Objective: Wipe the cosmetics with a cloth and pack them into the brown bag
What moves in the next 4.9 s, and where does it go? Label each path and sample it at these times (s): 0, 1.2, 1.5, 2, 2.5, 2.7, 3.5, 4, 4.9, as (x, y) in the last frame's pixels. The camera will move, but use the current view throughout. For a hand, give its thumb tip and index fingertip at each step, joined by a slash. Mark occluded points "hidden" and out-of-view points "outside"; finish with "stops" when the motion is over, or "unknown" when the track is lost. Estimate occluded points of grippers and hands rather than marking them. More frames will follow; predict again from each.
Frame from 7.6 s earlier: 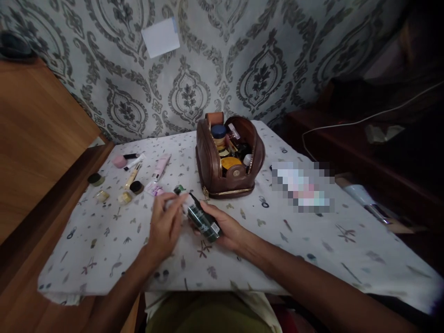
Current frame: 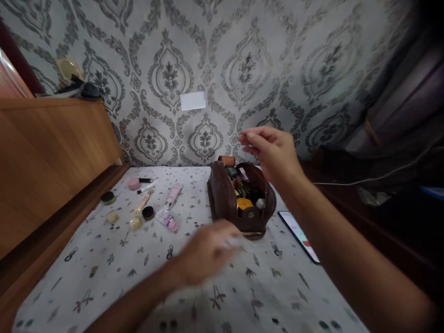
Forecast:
white wiping cloth: (232, 243) (195, 248) (189, 218) (191, 212) (206, 262) (202, 267) (198, 232) (193, 222) (201, 236)
long pink tube with metallic cap: (173, 195) (193, 222) (186, 250) (192, 252) (196, 235) (193, 236) (186, 251) (189, 247) (191, 258)
left hand: (238, 249)/(239, 243) (194, 252)/(195, 229) (184, 223)/(185, 205) (191, 214)/(197, 213) (203, 271)/(211, 245) (197, 276)/(205, 250) (190, 232)/(197, 219) (188, 225)/(191, 209) (194, 234)/(199, 215)
right hand: (246, 136)/(241, 137) (194, 217)/(186, 220) (187, 220)/(179, 224) (192, 219)/(188, 224) (198, 220)/(194, 222) (202, 212)/(191, 217) (193, 217)/(179, 223) (191, 221)/(189, 221) (185, 223)/(174, 231)

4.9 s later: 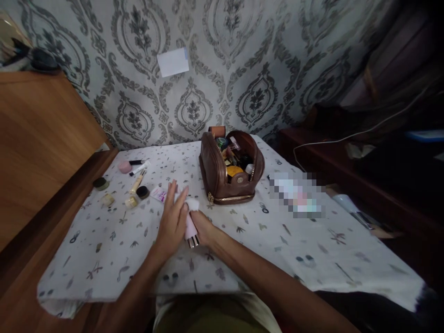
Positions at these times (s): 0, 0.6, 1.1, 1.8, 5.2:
white wiping cloth: (192, 204) (180, 194) (201, 232) (171, 224) hidden
long pink tube with metallic cap: (190, 226) (188, 217) (194, 204) (187, 206) hidden
left hand: (185, 204)/(188, 186) (176, 196)/(179, 182) (194, 234)/(195, 209) (181, 225)/(173, 211) unknown
right hand: (177, 196)/(167, 205) (183, 191)/(174, 199) (194, 188)/(185, 192) (195, 183)/(197, 186) unknown

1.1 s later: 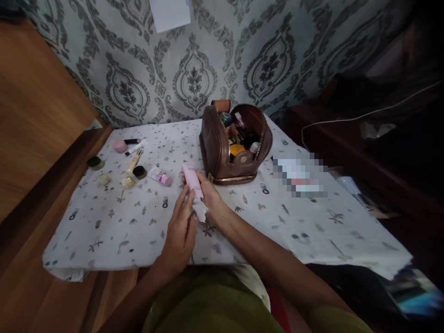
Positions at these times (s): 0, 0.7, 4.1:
white wiping cloth: (200, 211) (170, 203) hidden
left hand: (193, 213)/(194, 188) (180, 204)/(171, 191) unknown
right hand: (194, 168)/(184, 172) (195, 161)/(197, 165) unknown

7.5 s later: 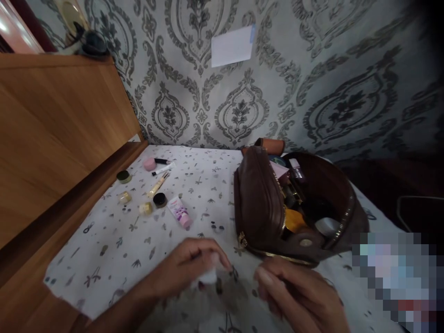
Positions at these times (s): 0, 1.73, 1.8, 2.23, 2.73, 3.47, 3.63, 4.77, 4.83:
white wiping cloth: (207, 273) hidden (189, 231) (208, 250) (186, 240) (197, 295) (214, 284) (199, 262) (198, 260)
slim gold cosmetic tube: (159, 183) hidden (192, 223) (212, 248) (210, 256) (234, 264) (232, 263) (207, 282) (207, 278)
right hand: (246, 263)/(257, 297) (221, 261)/(213, 249) (222, 263)/(215, 241) (224, 288)/(214, 242) (231, 269)/(218, 262) (238, 252)/(235, 250) (230, 250)/(231, 233) (206, 284)/(201, 255) (207, 284)/(201, 253)

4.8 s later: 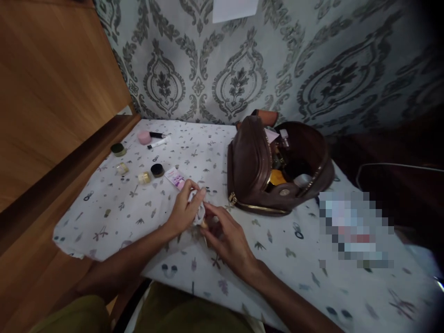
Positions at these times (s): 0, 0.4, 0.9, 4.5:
white wiping cloth: (198, 209) (191, 204) (204, 208) (214, 214)
slim gold cosmetic tube: (204, 225) (199, 226) (211, 212) (280, 144)
left hand: (204, 187)/(199, 194) (192, 176)/(198, 198) (216, 199)/(217, 190) (223, 212)/(227, 211)
right hand: (204, 227)/(200, 204) (199, 231)/(197, 209) (212, 213)/(212, 203) (274, 126)/(266, 127)

